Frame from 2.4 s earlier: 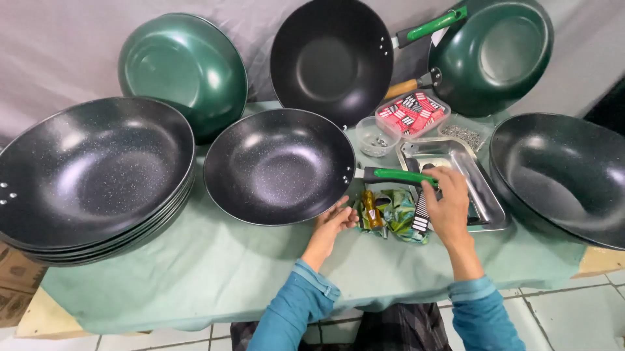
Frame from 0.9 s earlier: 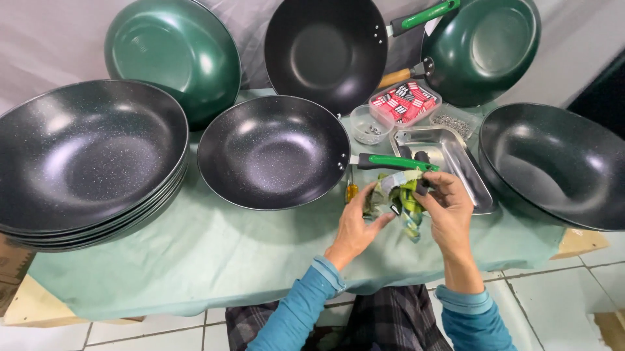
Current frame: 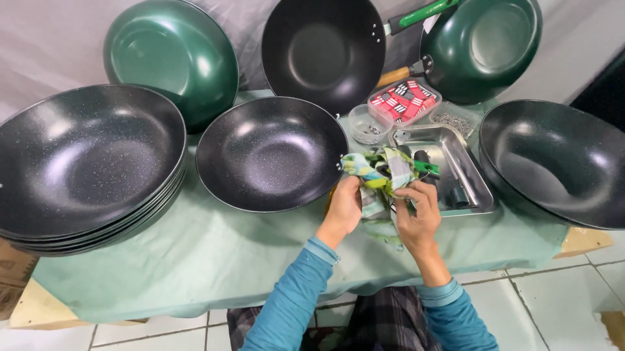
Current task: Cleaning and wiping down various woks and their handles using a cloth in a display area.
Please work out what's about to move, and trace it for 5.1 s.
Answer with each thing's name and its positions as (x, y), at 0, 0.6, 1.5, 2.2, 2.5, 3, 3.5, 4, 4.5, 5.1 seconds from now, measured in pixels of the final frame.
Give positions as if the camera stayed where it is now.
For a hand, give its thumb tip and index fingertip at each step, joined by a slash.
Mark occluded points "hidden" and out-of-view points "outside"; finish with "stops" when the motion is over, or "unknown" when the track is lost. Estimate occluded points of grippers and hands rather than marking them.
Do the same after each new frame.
green patterned cloth: (381, 185) (372, 194) (455, 196) (379, 153) (383, 155) (364, 154) (385, 162) (417, 172) (361, 165) (340, 164)
yellow-handled screwdriver: (332, 198) (332, 198) (382, 180) (363, 191) stops
left hand: (369, 176)/(376, 180) (373, 178)/(377, 187) (392, 198)/(384, 186) (351, 174)/(353, 170) (349, 177)/(355, 168) (348, 176)/(354, 171) (344, 174)/(355, 167) (351, 178)/(364, 172) (336, 176)/(346, 172) (337, 174)/(343, 175)
right hand: (399, 190)/(398, 190) (371, 215)/(371, 187) (454, 203)/(479, 189) (356, 166)/(349, 147) (370, 165)/(366, 156) (356, 167)/(355, 148) (360, 163)/(359, 146) (396, 176)/(388, 156) (374, 181)/(351, 168) (358, 179)/(344, 180)

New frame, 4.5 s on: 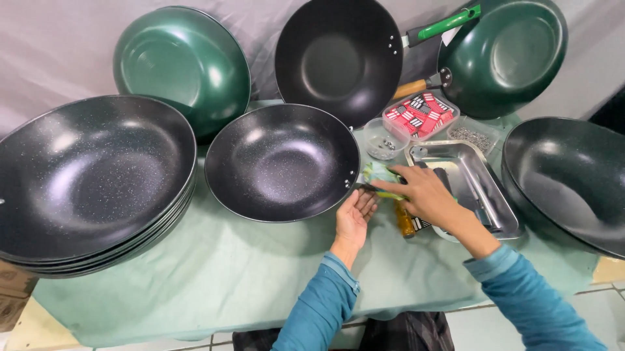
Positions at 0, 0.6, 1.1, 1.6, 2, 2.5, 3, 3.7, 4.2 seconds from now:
green patterned cloth: (383, 179) (360, 177) (405, 183) (385, 180) (406, 195) (410, 202) (441, 195) (359, 239) (372, 260)
left hand: (356, 191)/(367, 186) (357, 188)/(363, 189) (358, 189)/(365, 182) (355, 187)/(363, 184) (356, 190)/(362, 185) (353, 190)/(361, 188) (355, 193)/(359, 190) (355, 193)/(359, 190) (342, 211)/(347, 201)
right hand: (398, 198)/(374, 184) (380, 194)/(365, 195) (418, 200)/(404, 193) (392, 196)/(389, 192) (377, 179)/(370, 166) (412, 209)/(401, 194) (439, 191)/(434, 170) (365, 260)/(356, 244) (365, 213)/(363, 209)

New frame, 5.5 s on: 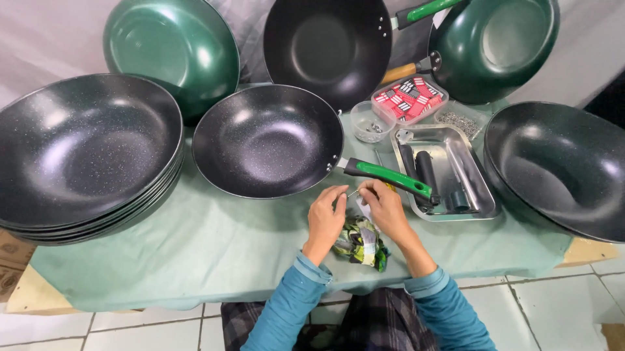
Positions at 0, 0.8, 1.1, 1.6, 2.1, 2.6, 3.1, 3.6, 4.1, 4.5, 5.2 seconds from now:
black and white striped tag: (363, 206) (387, 213) (394, 201) (397, 170) (390, 138) (385, 131) (382, 188) (376, 222) (366, 226) (368, 228) (361, 224)
small metal ball chain: (353, 193) (419, 149) (474, 106) hidden hidden hidden hidden hidden hidden hidden hidden
small metal ball chain: hidden hidden hidden hidden hidden (458, 91) (431, 165) (394, 215) (380, 219) (377, 223) (369, 216)
left hand: (342, 193)/(347, 184) (377, 216)/(362, 202) (383, 218)/(367, 198) (381, 204)/(382, 196) (368, 181)/(386, 173) (359, 170)/(381, 156) (372, 199)/(378, 198) (371, 227)/(372, 223) (360, 228)/(362, 218) (364, 229)/(366, 217) (365, 226)/(368, 217)
right hand: (362, 190)/(359, 190) (425, 145)/(425, 139) (475, 104)/(470, 100) (456, 113)/(459, 115) (462, 112)/(453, 115) (467, 84)/(465, 86) (437, 156)/(431, 161) (398, 205)/(394, 206) (381, 222)/(383, 208) (382, 225)/(383, 201) (373, 221)/(376, 196)

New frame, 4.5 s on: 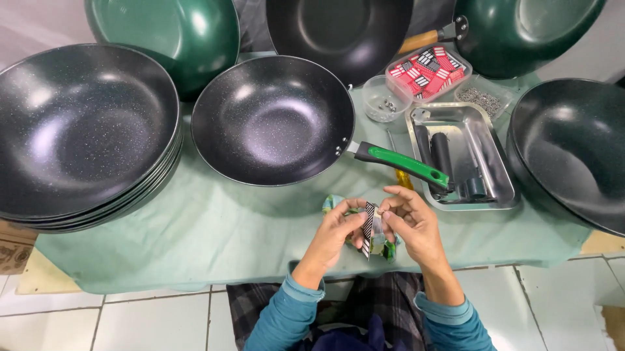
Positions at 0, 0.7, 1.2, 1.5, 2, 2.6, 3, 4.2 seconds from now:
black and white striped tag: (368, 229) (365, 232) (365, 230) (362, 233) (365, 235) (364, 232) (362, 237) (394, 192)
small metal ball chain: (379, 211) (370, 204) (372, 202) (372, 207) (375, 209) (374, 211) (374, 217) (420, 194)
left hand: (365, 215)/(367, 202) (366, 212)/(370, 202) (368, 214)/(373, 204) (365, 215)/(372, 210) (367, 215)/(374, 209) (369, 212)/(372, 206) (372, 219)/(372, 213) (400, 187)/(396, 188)
right hand: (384, 213)/(387, 188) (374, 209)/(379, 183) (376, 206)/(378, 190) (373, 207)/(376, 203) (377, 213)/(381, 211) (375, 212)/(377, 208) (374, 217)/(376, 215) (441, 205)/(440, 197)

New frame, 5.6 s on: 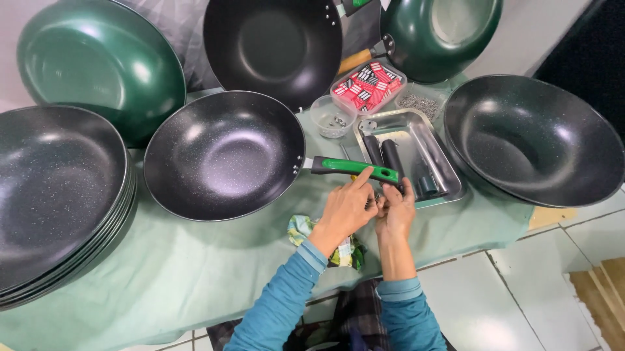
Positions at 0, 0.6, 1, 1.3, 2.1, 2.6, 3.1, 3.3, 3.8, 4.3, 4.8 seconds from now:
black and white striped tag: (370, 203) (375, 209) (379, 214) (380, 217) (372, 216) (367, 215) (377, 217) (377, 218) (378, 217) (369, 219) (360, 217)
left hand: (370, 204)/(365, 201) (369, 209)/(364, 206) (376, 214)/(370, 208) (379, 211)/(377, 209) (374, 211)/(371, 210) (375, 209)/(371, 211) (378, 216)/(373, 210) (376, 213)/(374, 210) (374, 212)/(371, 212) (375, 212)/(373, 214) (380, 216)/(382, 216)
right hand: (386, 186)/(405, 180) (385, 197)/(404, 185) (392, 211)/(385, 203) (390, 211)/(382, 205) (392, 206)/(392, 209) (386, 206)/(388, 199) (383, 207)/(390, 189) (385, 209)/(391, 195) (391, 211)/(413, 194) (381, 203)/(387, 198) (379, 198)/(382, 196)

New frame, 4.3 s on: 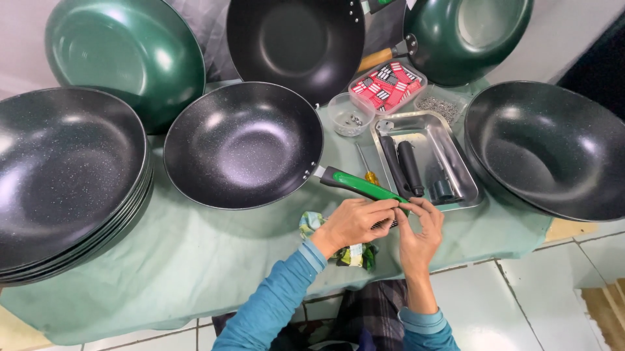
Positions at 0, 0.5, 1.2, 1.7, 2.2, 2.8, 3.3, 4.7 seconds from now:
small metal ball chain: hidden hidden (397, 214) (393, 211) (396, 203) (395, 204) stops
left hand: (389, 217)/(388, 220) (395, 222)/(397, 222) (387, 219)/(386, 218) (383, 219)/(386, 215) (394, 210)/(393, 206) (387, 210)/(391, 198) stops
right hand: (396, 208)/(403, 203) (394, 203)/(397, 202) (407, 201)/(407, 201) (400, 200)/(400, 199) (396, 206)/(395, 205) (396, 208)/(398, 204) (392, 207)/(394, 205) (394, 201)/(393, 200)

